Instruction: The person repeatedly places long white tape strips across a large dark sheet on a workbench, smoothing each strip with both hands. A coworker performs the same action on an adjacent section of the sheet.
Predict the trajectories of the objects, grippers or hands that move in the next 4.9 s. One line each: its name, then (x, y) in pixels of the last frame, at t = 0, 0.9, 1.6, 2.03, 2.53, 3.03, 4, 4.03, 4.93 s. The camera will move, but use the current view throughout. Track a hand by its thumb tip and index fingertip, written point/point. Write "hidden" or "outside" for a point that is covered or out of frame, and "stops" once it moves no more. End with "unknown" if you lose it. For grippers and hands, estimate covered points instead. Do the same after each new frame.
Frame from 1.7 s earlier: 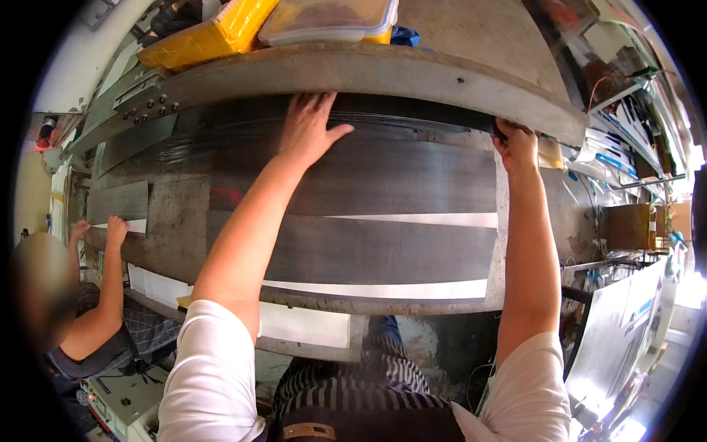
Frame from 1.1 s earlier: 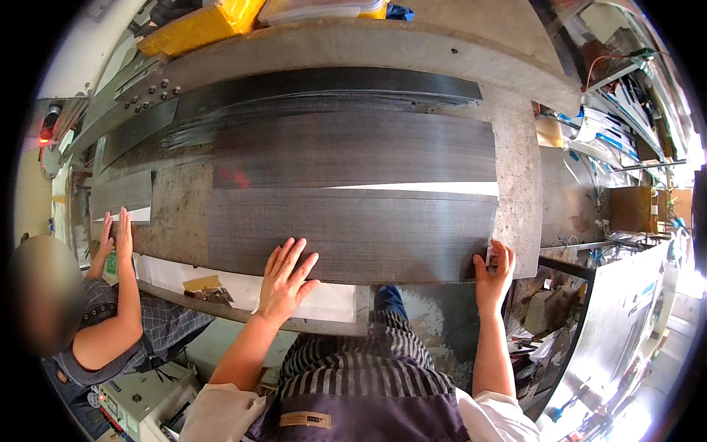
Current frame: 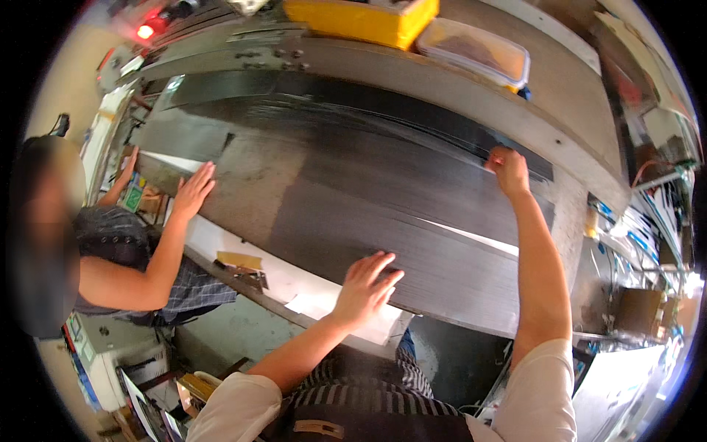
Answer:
tapered white strip: (414, 135) (413, 137) (453, 230) (435, 281) (415, 290) (411, 291) (406, 292) (402, 291) (384, 280)
left hand: (392, 289)/(401, 272) (391, 289)/(400, 272) (423, 250)/(433, 223) (344, 241)/(356, 238) (331, 264)/(326, 260) (334, 266)/(327, 263) (341, 271)/(334, 266) (341, 271)/(334, 266) (293, 246)/(287, 243)
right hand: (485, 165)/(488, 161) (476, 169)/(479, 161) (521, 309)/(524, 273) (534, 323)/(533, 321) (513, 320)/(518, 321) (513, 321)/(518, 322) (516, 322)/(523, 323) (515, 322)/(524, 324) (423, 307)/(424, 295)

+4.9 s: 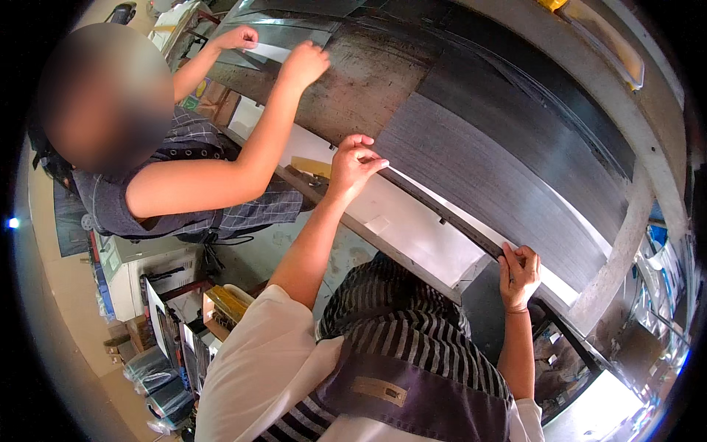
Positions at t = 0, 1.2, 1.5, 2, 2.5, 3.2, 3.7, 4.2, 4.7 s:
dark rectangular sheet: (492, 188) (492, 188) (492, 188) (492, 188) (491, 209) (498, 205) (513, 193) (532, 158) (541, 164)
tapered white strip: (475, 221) (477, 221) (476, 224) (483, 231) (490, 239) (488, 239) (498, 229) (525, 182) (523, 197)
left hand: (385, 164)/(379, 159) (361, 144)/(363, 124) (484, 199)/(496, 166) (443, 173)/(452, 132) (433, 172)/(445, 134) (392, 142)/(374, 124) (408, 120)/(394, 97) (432, 88)/(409, 68) (424, 98)/(403, 80)
right hand: (502, 259)/(507, 246) (503, 259)/(507, 246) (502, 259)/(506, 247) (513, 261)/(516, 251) (582, 279)/(590, 275) (580, 274)/(590, 276) (599, 274)/(605, 273) (610, 232)/(617, 234) (605, 243)/(612, 242)

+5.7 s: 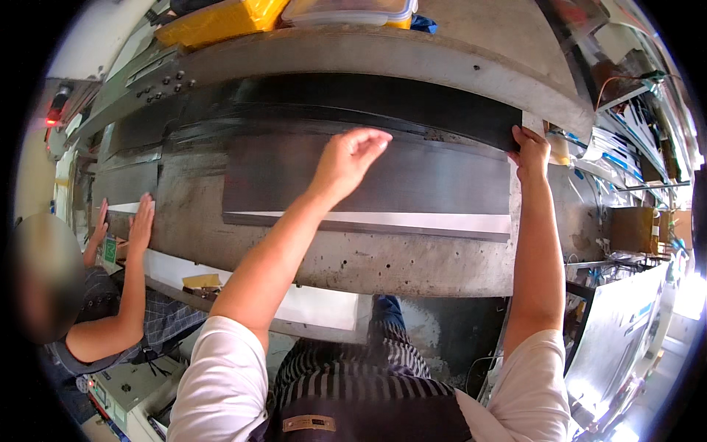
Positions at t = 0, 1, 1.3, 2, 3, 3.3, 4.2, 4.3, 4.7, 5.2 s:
dark rectangular sheet: (381, 102) (354, 233) (354, 230) (354, 220) stops
tapered white strip: hidden hidden hidden (335, 121) (358, 243) (354, 260) (356, 260) (355, 260) (352, 260) (348, 258)
left hand: (385, 145)/(389, 139) (246, 243)/(198, 243) (230, 242)/(188, 252) (348, 275)/(352, 260) (246, 229)/(256, 215) (268, 254)/(269, 249) (280, 256)/(273, 252) (281, 256)/(274, 252) (283, 256)/(274, 254) (287, 255)/(278, 254)
right hand: (513, 124)/(516, 125) (489, 260)/(497, 254) (488, 259)/(505, 247) (425, 141)/(426, 134) (504, 276)/(505, 272) (487, 272)/(488, 268) (487, 269)/(491, 268) stops

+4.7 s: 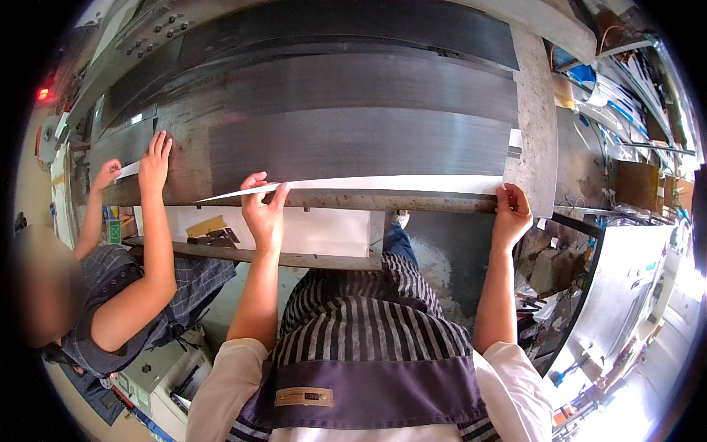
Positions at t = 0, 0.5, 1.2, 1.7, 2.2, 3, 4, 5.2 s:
tapered white strip: (359, 182) (354, 182) (360, 181) (336, 183) (339, 181) (368, 182) (373, 182) hidden
dark rectangular sheet: (359, 19) (359, 19) (359, 19) (359, 19) (359, 19) (359, 19) (383, 29) (362, 162)
left hand: (287, 185)/(278, 185) (291, 184)/(282, 184) (296, 184)/(284, 184) (243, 185)/(238, 187) (241, 185)/(225, 180) (247, 177)/(231, 168) (380, 53)/(373, 44) (307, 144)/(305, 133)
right hand: (501, 189)/(505, 187) (503, 189)/(507, 187) (497, 184)/(503, 160) (374, 196)/(364, 181) (378, 193)/(369, 180) (367, 201)/(359, 183) (538, 65)/(538, 67) (511, 139)/(519, 139)

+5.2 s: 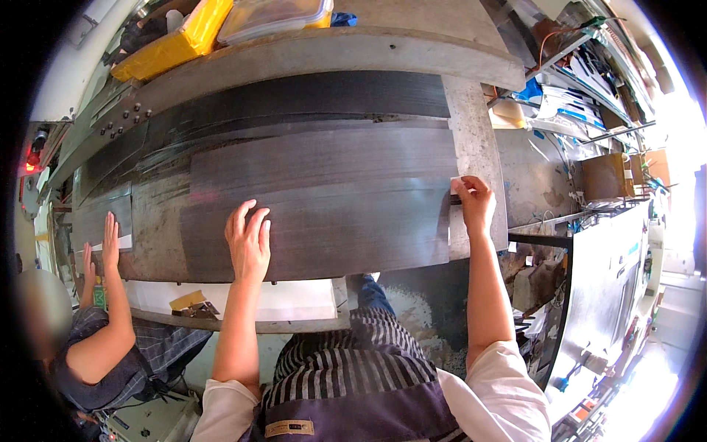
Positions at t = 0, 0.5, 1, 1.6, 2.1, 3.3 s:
tapered white strip: hidden hidden (289, 122) (291, 120) (294, 218) (326, 263)
left hand: (266, 224)/(263, 214) (270, 222)/(267, 212) (275, 242)/(274, 228) (291, 258)/(292, 245) (272, 223)/(275, 189) (248, 270)/(241, 271)
right hand: (454, 184)/(463, 181) (457, 184)/(463, 184) (377, 126)/(376, 121) (372, 116)/(375, 113) (412, 262)/(390, 231) (448, 248)/(451, 249)

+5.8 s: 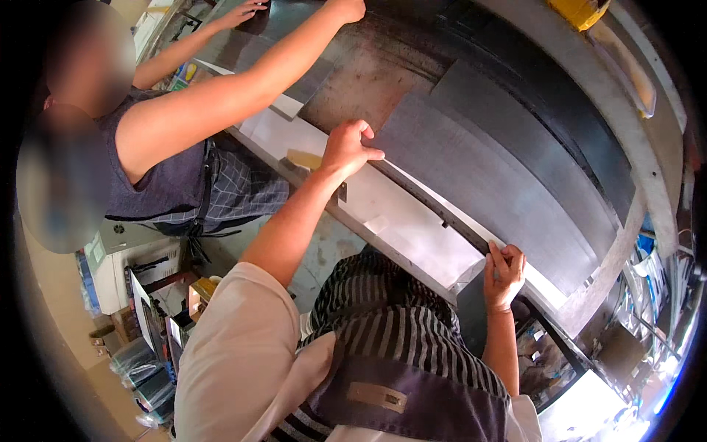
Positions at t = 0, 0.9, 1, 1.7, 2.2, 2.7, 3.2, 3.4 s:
dark rectangular sheet: (486, 188) (501, 191) (496, 192) (514, 203) (527, 176) (551, 186) (551, 196) (545, 192)
tapered white strip: (470, 221) (488, 226) (486, 225) (496, 235) (517, 199) (535, 212) (541, 218) (536, 214)
left hand: (380, 155)/(367, 136) (398, 154)/(380, 124) (397, 154)/(379, 125) (388, 125)/(389, 103) (420, 101)/(411, 80) (514, 135)/(518, 110) (587, 199)/(590, 186) (588, 206)/(593, 188)
right hand: (491, 256)/(493, 244) (570, 276)/(579, 279) (571, 272)/(575, 276) (586, 288)/(591, 286) (594, 251)/(599, 252) (589, 282)/(589, 278) (576, 271)/(568, 264) (575, 271)/(566, 265)

